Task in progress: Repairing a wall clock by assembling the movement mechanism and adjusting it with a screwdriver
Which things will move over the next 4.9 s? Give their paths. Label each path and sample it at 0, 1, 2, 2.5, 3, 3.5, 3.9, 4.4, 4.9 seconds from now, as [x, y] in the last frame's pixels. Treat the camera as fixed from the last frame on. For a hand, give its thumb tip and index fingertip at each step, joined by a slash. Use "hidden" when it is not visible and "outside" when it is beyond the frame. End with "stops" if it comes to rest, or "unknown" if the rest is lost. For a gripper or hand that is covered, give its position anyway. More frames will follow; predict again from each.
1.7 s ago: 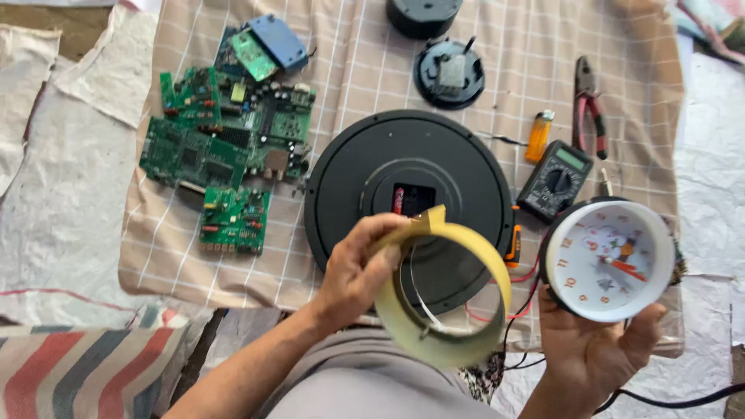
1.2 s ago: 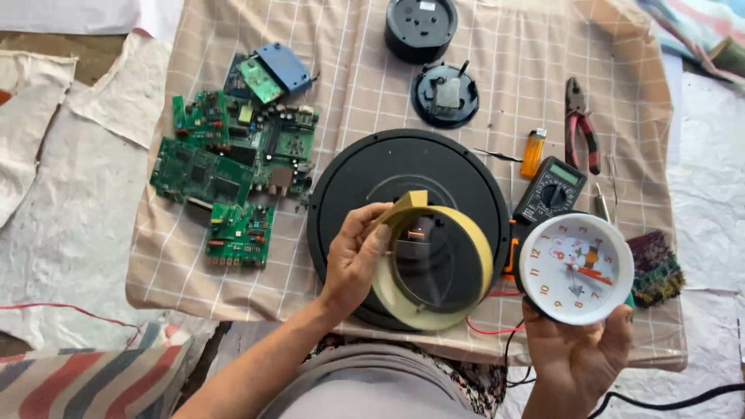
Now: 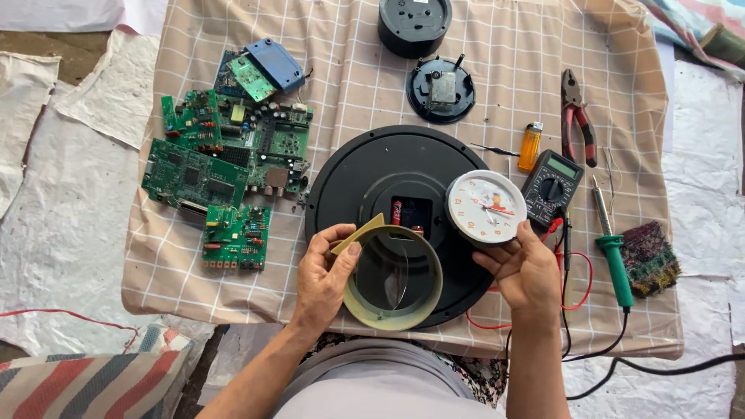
yellow ring-shaped clock housing: [391, 276] [422, 277] [424, 283] [430, 287] [437, 296] [435, 293] [429, 294] [408, 260] [416, 259]
left hand: [358, 246]/[354, 229] [405, 268]/[393, 238] [395, 257]/[392, 237] [400, 261]/[399, 242] [404, 265]/[404, 247] [405, 270]/[397, 239] [400, 292]/[392, 240] [365, 235]/[363, 209] [375, 230]/[377, 208]
right hand: [529, 218]/[509, 227] [397, 309]/[417, 281] [453, 303]/[462, 275] [454, 297]/[465, 269] [481, 300]/[490, 279] [467, 323]/[475, 275] [465, 318]/[468, 279] [517, 272]/[508, 260] [506, 248]/[500, 247]

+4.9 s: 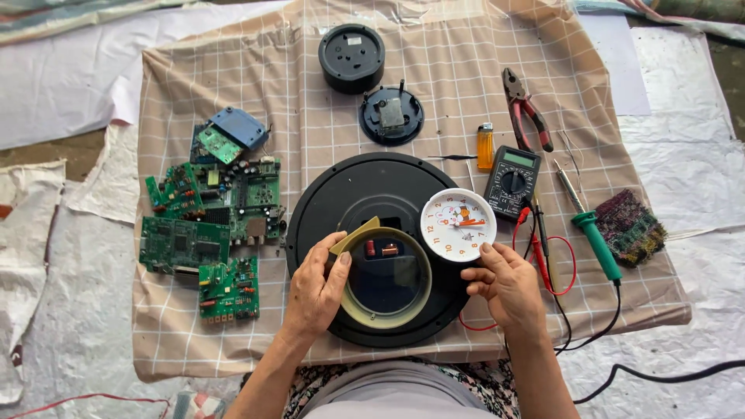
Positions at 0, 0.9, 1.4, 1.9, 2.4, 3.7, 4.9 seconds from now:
yellow ring-shaped clock housing: [383, 276] [398, 242] [389, 237] [389, 237] [392, 237] [381, 240] [358, 238]
white clock face with black movement back: [458, 225] [544, 241] [513, 243] [488, 237] [499, 251] [506, 269] [451, 271]
left hand: [344, 255]/[345, 234] [367, 219]/[364, 199] [346, 220]/[331, 198] [359, 279]/[356, 264] [365, 222]/[363, 201] [343, 248]/[337, 212] [389, 292]/[383, 258]
right hand: [487, 246]/[484, 246] [577, 279]/[571, 264] [557, 282]/[556, 263] [539, 276]/[540, 255] [547, 288]/[543, 265] [555, 305]/[546, 271] [508, 300]/[504, 273]

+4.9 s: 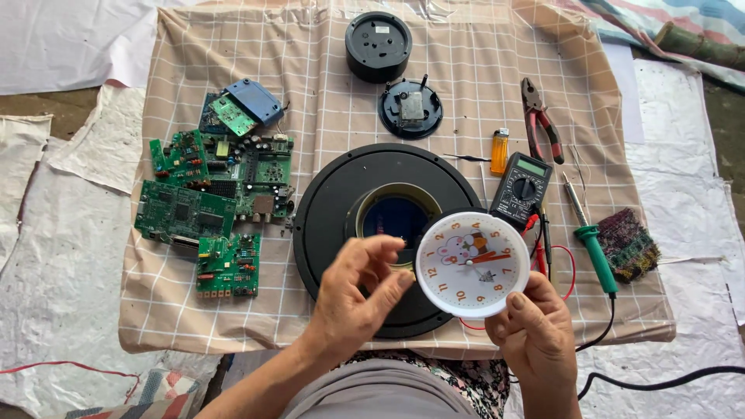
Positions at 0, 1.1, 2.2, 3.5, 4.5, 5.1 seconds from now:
white clock face with black movement back: [471, 264] [438, 247] [435, 259] [429, 317] [446, 272] [434, 226]
left hand: [407, 280]/[403, 246] [435, 293]/[443, 285] [393, 260]/[390, 243] [390, 267]/[389, 270] [409, 232]/[406, 212] [407, 263]/[372, 201]
right hand: [517, 301]/[514, 275] [479, 286]/[476, 266] [471, 308]/[476, 280] [489, 296]/[467, 276] [502, 270]/[479, 251] [469, 223]/[469, 218]

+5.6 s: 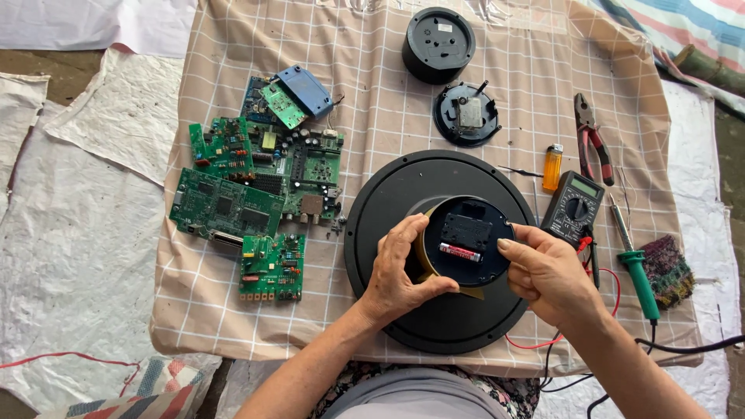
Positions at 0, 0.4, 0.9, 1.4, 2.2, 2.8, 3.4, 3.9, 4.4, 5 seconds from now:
left hand: [460, 290]/[426, 218] [462, 292]/[427, 220] [461, 293]/[427, 221] [460, 291]/[428, 223] [457, 288]/[423, 223] [448, 283]/[422, 222] [450, 283]/[418, 219] [421, 274]/[399, 217] [423, 276]/[401, 220] [415, 270]/[398, 224]
right hand: [500, 244]/[499, 228] [503, 242]/[511, 220] [511, 240]/[513, 230] [513, 237]/[511, 227] [502, 243]/[506, 225] [496, 249]/[498, 229] [491, 240]/[493, 227] [497, 253]/[502, 234] [625, 272]/[626, 265] [610, 276]/[613, 272]

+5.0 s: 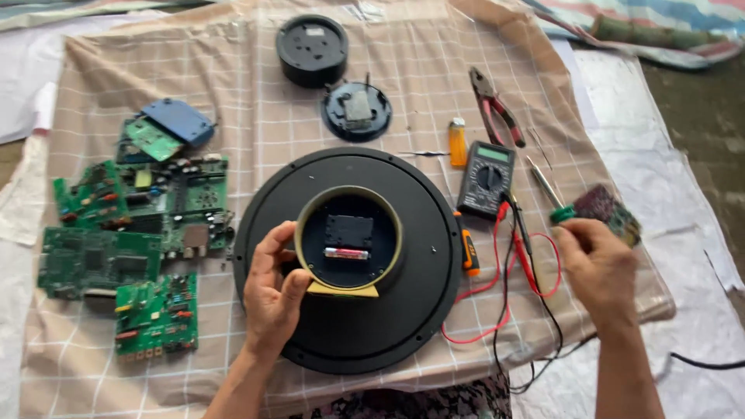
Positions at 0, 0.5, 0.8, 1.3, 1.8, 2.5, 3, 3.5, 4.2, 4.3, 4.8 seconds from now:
yellow ring-shaped clock housing: [349, 240] [351, 237] [351, 236] [352, 237] [359, 242] [371, 239] [359, 235] [360, 234] [359, 235] [362, 236] [368, 242]
orange and black screwdriver: [467, 242] [467, 242] [467, 242] [469, 243] [515, 205] [465, 100] [479, 151] [384, 141] [351, 160] [361, 160] [362, 192]
left hand: [306, 276]/[292, 228] [302, 270]/[289, 224] [307, 267]/[293, 226] [304, 268]/[296, 227] [302, 254]/[291, 219] [337, 202]/[350, 179] [293, 175]/[312, 173] [306, 183]/[326, 189] [315, 189]/[332, 192] [319, 192]/[333, 193] [332, 205]/[338, 197]
right hand: [561, 234]/[565, 228] [517, 248]/[518, 242] [477, 279]/[484, 233] [483, 279]/[481, 235] [555, 221]/[564, 205] [457, 99]/[470, 98] [539, 138]/[517, 139] [415, 139]/[418, 137] [374, 190]/[387, 170] [394, 189]/[405, 157] [375, 271]/[376, 220]

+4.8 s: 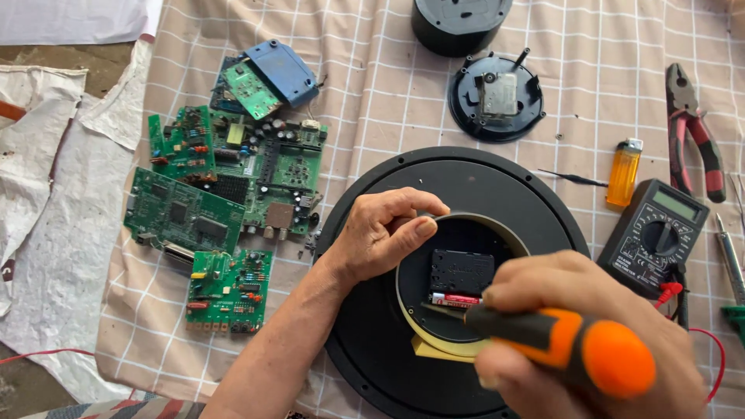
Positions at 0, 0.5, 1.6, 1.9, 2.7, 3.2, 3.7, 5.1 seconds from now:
orange and black screwdriver: [530, 332] [615, 349] [650, 255] [643, 249] [545, 278] [537, 315] [505, 314] [590, 355]
right hand: [480, 368]/[501, 300] [565, 375]/[594, 302] [667, 249]/[672, 219] [653, 259]/[671, 208] [524, 296]/[557, 238] [505, 337]/[533, 270] [471, 344]/[487, 298] [548, 387]/[583, 302]

